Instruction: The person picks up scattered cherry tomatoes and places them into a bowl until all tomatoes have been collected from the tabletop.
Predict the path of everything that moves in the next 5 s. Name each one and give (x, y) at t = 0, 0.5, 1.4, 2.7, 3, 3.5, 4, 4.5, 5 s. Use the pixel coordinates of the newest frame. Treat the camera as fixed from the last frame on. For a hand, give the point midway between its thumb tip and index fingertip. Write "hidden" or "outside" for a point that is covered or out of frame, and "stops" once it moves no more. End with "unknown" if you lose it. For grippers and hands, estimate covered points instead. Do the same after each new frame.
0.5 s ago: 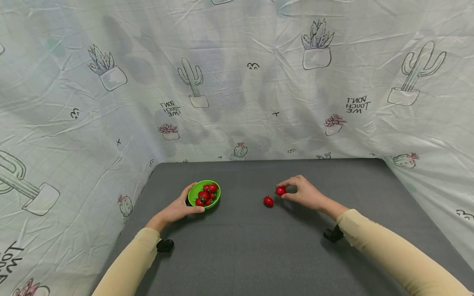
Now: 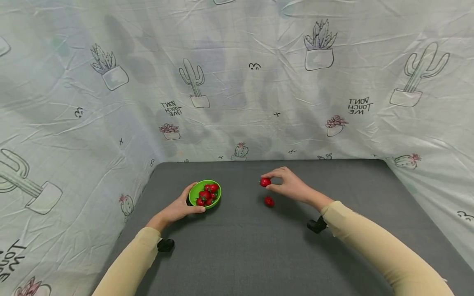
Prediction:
red cherry tomato: (265, 182) (244, 179) (223, 181) (214, 196) stops
right hand: (262, 183) (240, 179) (220, 182) (214, 190) (220, 187) (240, 183) (255, 188) (264, 196) (268, 202)

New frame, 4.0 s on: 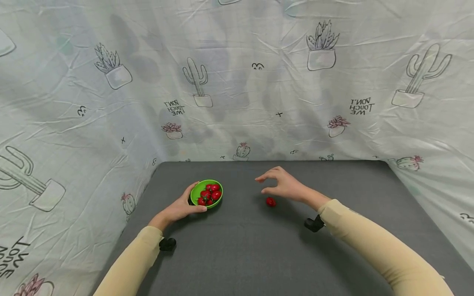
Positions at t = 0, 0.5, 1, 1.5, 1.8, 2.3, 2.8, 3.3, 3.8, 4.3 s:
red cherry tomato: (270, 201) (270, 201) (270, 201) (271, 201) (270, 201) (271, 200) (267, 189) (251, 173) (229, 169) (217, 169)
right hand: (256, 187) (265, 195) (269, 202) (269, 203) (268, 203) (267, 203) (263, 190) (247, 173) (225, 168) (213, 170)

